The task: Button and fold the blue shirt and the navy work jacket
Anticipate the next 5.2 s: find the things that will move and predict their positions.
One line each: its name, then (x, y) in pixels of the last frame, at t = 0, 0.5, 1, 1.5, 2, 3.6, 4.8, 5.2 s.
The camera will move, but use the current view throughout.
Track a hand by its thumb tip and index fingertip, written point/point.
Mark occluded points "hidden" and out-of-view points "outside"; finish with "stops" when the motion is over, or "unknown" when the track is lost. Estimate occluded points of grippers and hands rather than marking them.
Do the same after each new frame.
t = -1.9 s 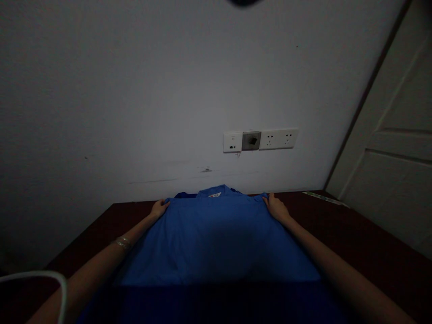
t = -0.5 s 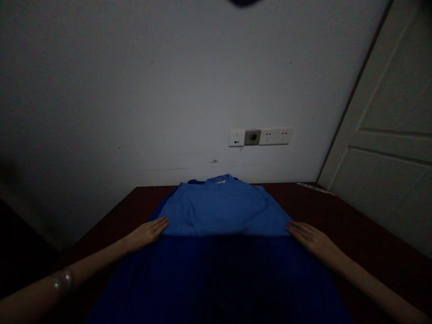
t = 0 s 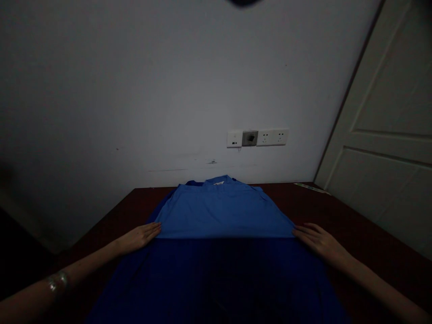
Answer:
left hand: (151, 233)/(162, 232) (197, 220)/(203, 210) (193, 210)/(195, 202) unknown
right hand: (306, 238)/(291, 234) (243, 217)/(236, 202) (236, 210)/(237, 200) (248, 207)/(248, 197) (247, 193)/(247, 187) (248, 192)/(245, 188) (252, 187)/(251, 184) (253, 181)/(250, 179)

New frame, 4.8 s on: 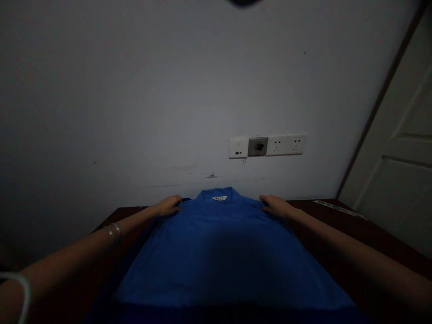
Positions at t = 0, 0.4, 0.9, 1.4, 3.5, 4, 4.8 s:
light blue shirt: (223, 248) (227, 250) (266, 252) (277, 230) (306, 199) (311, 203) (312, 200)
left hand: (180, 210)/(182, 207) (178, 206)/(177, 205) (177, 187)/(176, 187) (183, 165)/(182, 163) (274, 162)/(273, 164) (282, 166)/(279, 163) (273, 170)/(268, 166)
right hand: (263, 210)/(261, 206) (267, 207)/(261, 201) (302, 186)/(285, 178) (335, 170)/(312, 155) (339, 201)/(334, 199) (345, 203)/(344, 204) (346, 200)/(344, 200)

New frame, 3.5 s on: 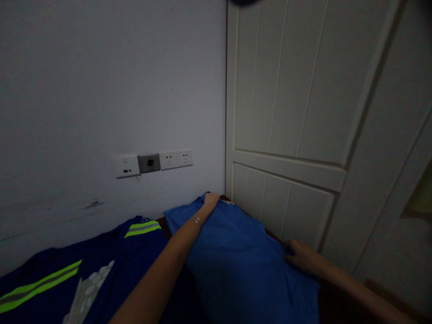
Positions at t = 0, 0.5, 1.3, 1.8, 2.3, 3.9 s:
light blue shirt: (240, 261) (252, 264) (252, 260) (248, 260) (254, 266) (209, 266)
left hand: (216, 198)/(216, 200) (228, 201)/(227, 197) (218, 207)/(216, 202) (216, 209)/(213, 201) (201, 219)/(194, 211) outside
right hand: (287, 256)/(282, 251) (295, 256)/(295, 257) (296, 252)/(295, 250) (256, 260)/(251, 240) outside/(226, 299) outside/(113, 322)

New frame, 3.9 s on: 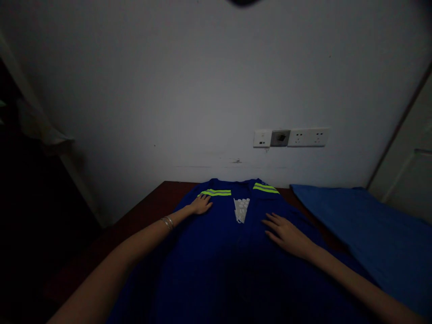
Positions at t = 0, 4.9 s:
navy work jacket with reflective stripes: (233, 257) (245, 248)
left hand: (213, 204)/(212, 198) (246, 171)/(246, 172)

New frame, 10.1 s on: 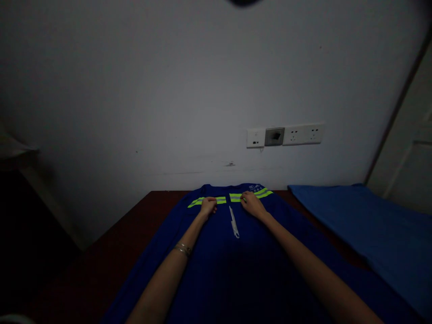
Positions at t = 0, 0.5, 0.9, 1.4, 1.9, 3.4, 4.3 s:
navy work jacket with reflective stripes: (233, 257) (234, 247) (234, 247) (235, 248) (234, 246) (234, 244) (235, 248)
right hand: (243, 199)/(241, 200) (243, 205)/(240, 204) (244, 205)/(240, 204) (243, 206)/(240, 204) (243, 205)/(239, 203) (227, 200)/(226, 200) (240, 200)/(237, 199)

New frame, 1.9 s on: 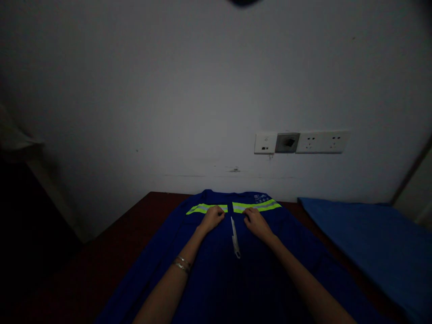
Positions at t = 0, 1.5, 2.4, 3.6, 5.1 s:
navy work jacket with reflective stripes: (234, 263) (234, 265) (235, 267) (236, 268) (234, 273)
left hand: (224, 214)/(226, 216) (226, 209)/(230, 206) (226, 212)/(228, 211) (226, 213)/(229, 213) (229, 214)/(232, 214)
right hand: (246, 217)/(242, 214) (229, 211)/(228, 211) (244, 211)/(240, 209) (244, 214)/(240, 212) (236, 209)/(233, 210)

